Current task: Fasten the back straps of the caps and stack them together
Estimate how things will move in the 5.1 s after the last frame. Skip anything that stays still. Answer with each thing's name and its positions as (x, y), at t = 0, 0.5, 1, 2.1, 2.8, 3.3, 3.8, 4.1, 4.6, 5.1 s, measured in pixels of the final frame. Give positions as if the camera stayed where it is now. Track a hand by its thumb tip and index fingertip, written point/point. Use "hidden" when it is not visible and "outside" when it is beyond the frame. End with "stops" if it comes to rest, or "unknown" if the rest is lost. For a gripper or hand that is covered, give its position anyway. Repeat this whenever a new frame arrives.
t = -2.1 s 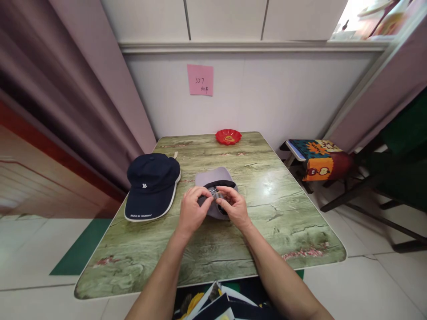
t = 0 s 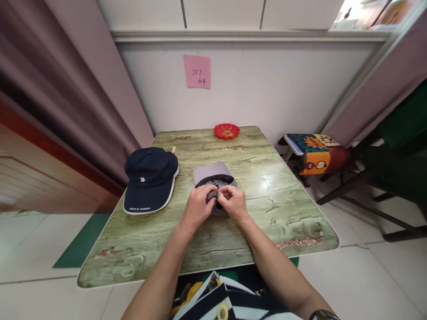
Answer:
gray baseball cap: (214, 186) (215, 186) (213, 185) (213, 187) (211, 197) (215, 211) (179, 147) (144, 174) stops
left hand: (215, 198)/(219, 192) (216, 196)/(215, 190) (213, 198)/(216, 194) (199, 192)/(194, 179) (195, 194)/(202, 191) (179, 202)/(195, 196) (158, 139)/(161, 131) (118, 182)/(113, 179) (119, 193)/(118, 186) (144, 175)/(121, 159)
right hand: (220, 194)/(218, 195) (220, 190)/(219, 192) (217, 194)/(216, 196) (237, 183)/(230, 177) (231, 194)/(227, 193) (236, 184)/(234, 185) (237, 190)/(235, 191) (231, 194)/(231, 194) (230, 195)/(230, 196) (226, 198)/(226, 198)

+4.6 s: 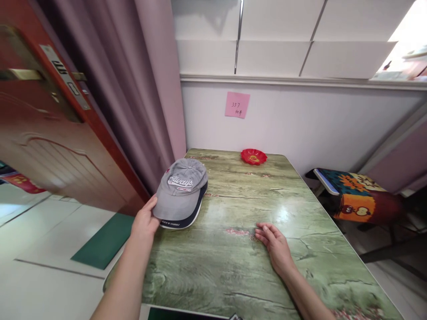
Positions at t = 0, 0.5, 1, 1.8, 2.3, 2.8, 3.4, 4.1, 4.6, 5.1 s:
gray baseball cap: (181, 189) (185, 190) (185, 192) (188, 190) (185, 190) (186, 190) (188, 190) (185, 190) (182, 193) (199, 177)
left hand: (159, 200)/(160, 193) (186, 189)/(172, 172) (202, 183)/(190, 171) (201, 180)/(188, 170) (191, 173)/(185, 171) (195, 179)/(185, 171) (197, 179)/(187, 172) (190, 175)/(182, 170) (175, 175)/(171, 180) (204, 160)/(201, 161)
right hand: (263, 226)/(261, 226) (258, 229)/(256, 228) (252, 233)/(250, 236) (259, 218)/(255, 219) (260, 220)/(258, 224) (261, 219)/(258, 223) (260, 218)/(258, 224) (258, 220)/(255, 225) (255, 217)/(254, 222) (253, 212)/(251, 213)

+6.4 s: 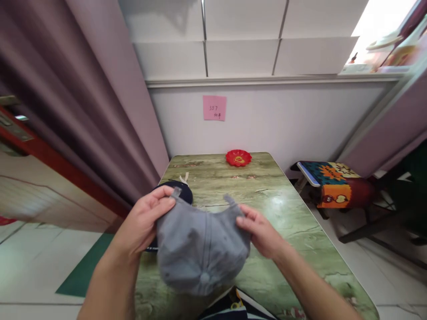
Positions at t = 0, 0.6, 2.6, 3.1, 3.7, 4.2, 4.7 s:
gray baseball cap: (202, 244) (156, 216) (156, 216) (163, 213) (172, 209) (234, 208) (230, 221)
right hand: (235, 220)/(229, 215) (213, 203)/(213, 199) (243, 155)/(235, 176) (252, 202)/(250, 212) (247, 209)/(243, 213) (245, 214)/(245, 213) (252, 214)/(244, 202)

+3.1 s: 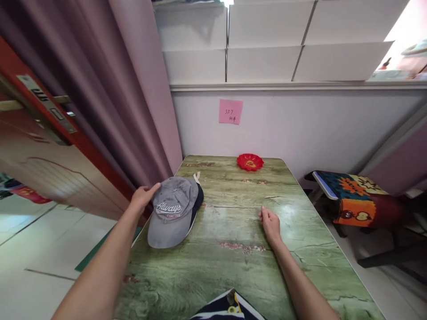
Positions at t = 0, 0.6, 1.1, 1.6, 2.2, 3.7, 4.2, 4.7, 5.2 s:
gray baseball cap: (177, 207) (187, 203) (245, 210) (238, 223) (236, 219) (233, 205) (233, 201) stops
right hand: (263, 207)/(260, 217) (257, 213)/(252, 217) (255, 218)/(255, 217) (262, 219)/(255, 206) (250, 238)/(239, 229) (245, 234)/(238, 232) (241, 213)/(236, 213) (237, 202)/(236, 205) (236, 203)/(237, 209)

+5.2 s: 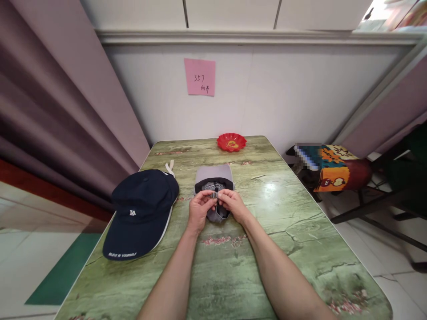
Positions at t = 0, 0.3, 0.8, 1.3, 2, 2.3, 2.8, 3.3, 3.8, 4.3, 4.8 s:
right hand: (218, 194)/(219, 200) (218, 194)/(219, 199) (219, 194)/(220, 199) (219, 194)/(220, 198) (219, 194)/(220, 195) (222, 191)/(219, 191) (217, 196)/(216, 192) (218, 195)/(217, 195) (228, 188)/(224, 182) (223, 199)/(224, 198) (218, 196)/(213, 194)

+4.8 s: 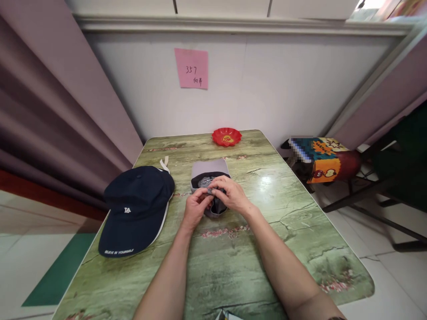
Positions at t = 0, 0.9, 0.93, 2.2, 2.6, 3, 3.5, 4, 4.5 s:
right hand: (213, 190)/(208, 189) (215, 186)/(215, 186) (215, 187)/(215, 187) (219, 195)/(218, 196) (218, 198)/(217, 199) (220, 197)/(218, 198) (219, 198)/(216, 199) (211, 197)/(210, 187) (214, 199)/(207, 193)

